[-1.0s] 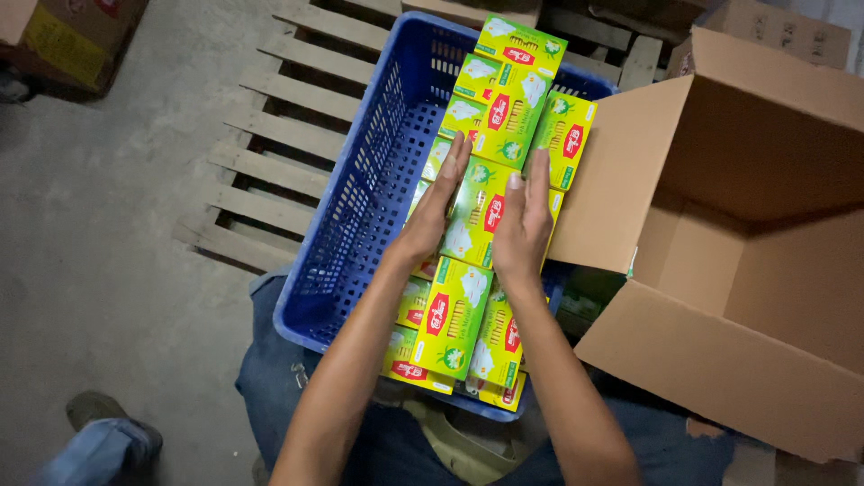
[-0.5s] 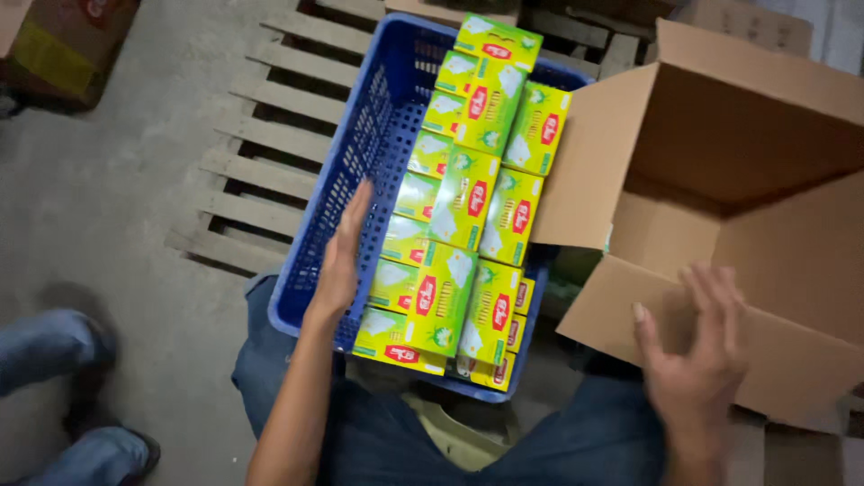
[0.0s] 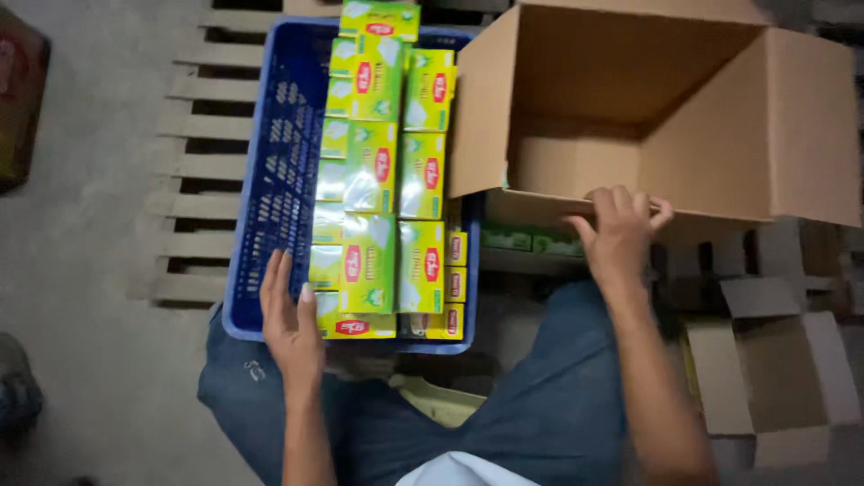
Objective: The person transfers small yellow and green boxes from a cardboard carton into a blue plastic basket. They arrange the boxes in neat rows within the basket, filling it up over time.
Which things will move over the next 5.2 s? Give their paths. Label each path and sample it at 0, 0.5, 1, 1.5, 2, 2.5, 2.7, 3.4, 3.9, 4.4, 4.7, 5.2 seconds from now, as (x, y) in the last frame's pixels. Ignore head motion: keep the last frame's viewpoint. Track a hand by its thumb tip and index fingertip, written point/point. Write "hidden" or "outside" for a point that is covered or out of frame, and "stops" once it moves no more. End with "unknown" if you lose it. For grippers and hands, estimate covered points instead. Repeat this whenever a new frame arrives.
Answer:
large empty brown cardboard carton: (635, 121) (638, 119) (640, 130) (639, 135) (632, 145) (632, 145) (632, 145) (638, 121) (713, 157) (827, 268) (781, 244) (764, 199)
left hand: (305, 296)/(288, 266) (398, 360)/(391, 334) (414, 316)/(353, 291) (400, 315)/(321, 281) (399, 317)/(325, 277) (396, 314)/(323, 273) (396, 315)/(319, 275) (403, 386)/(377, 365) (462, 383)/(457, 358) (484, 361)/(477, 343) (489, 366)/(480, 351) (511, 359)/(505, 342)
right hand: (567, 226)/(592, 211) (572, 218)/(587, 211) (571, 233)/(586, 221) (566, 221)/(590, 194) (427, 307)/(446, 266) (427, 306)/(447, 263) (424, 304)/(443, 264) (590, 235)/(618, 209) (662, 243)/(671, 226) (733, 246)/(746, 234) (686, 233)/(704, 200) (682, 165)/(700, 135)

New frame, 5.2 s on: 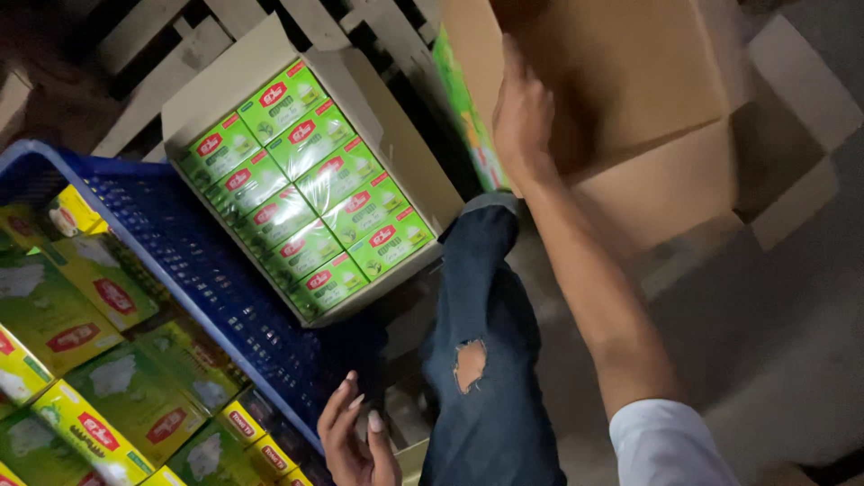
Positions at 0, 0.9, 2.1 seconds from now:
large empty brown cardboard carton: (601, 94) (627, 188) (627, 188)
open carton of green tea boxes: (304, 186) (304, 186) (404, 278)
left hand: (371, 427)/(362, 408) (377, 318)/(342, 315) (370, 306)/(364, 285)
right hand: (515, 84)/(511, 42) (467, 225)/(471, 188) (544, 245)/(552, 252)

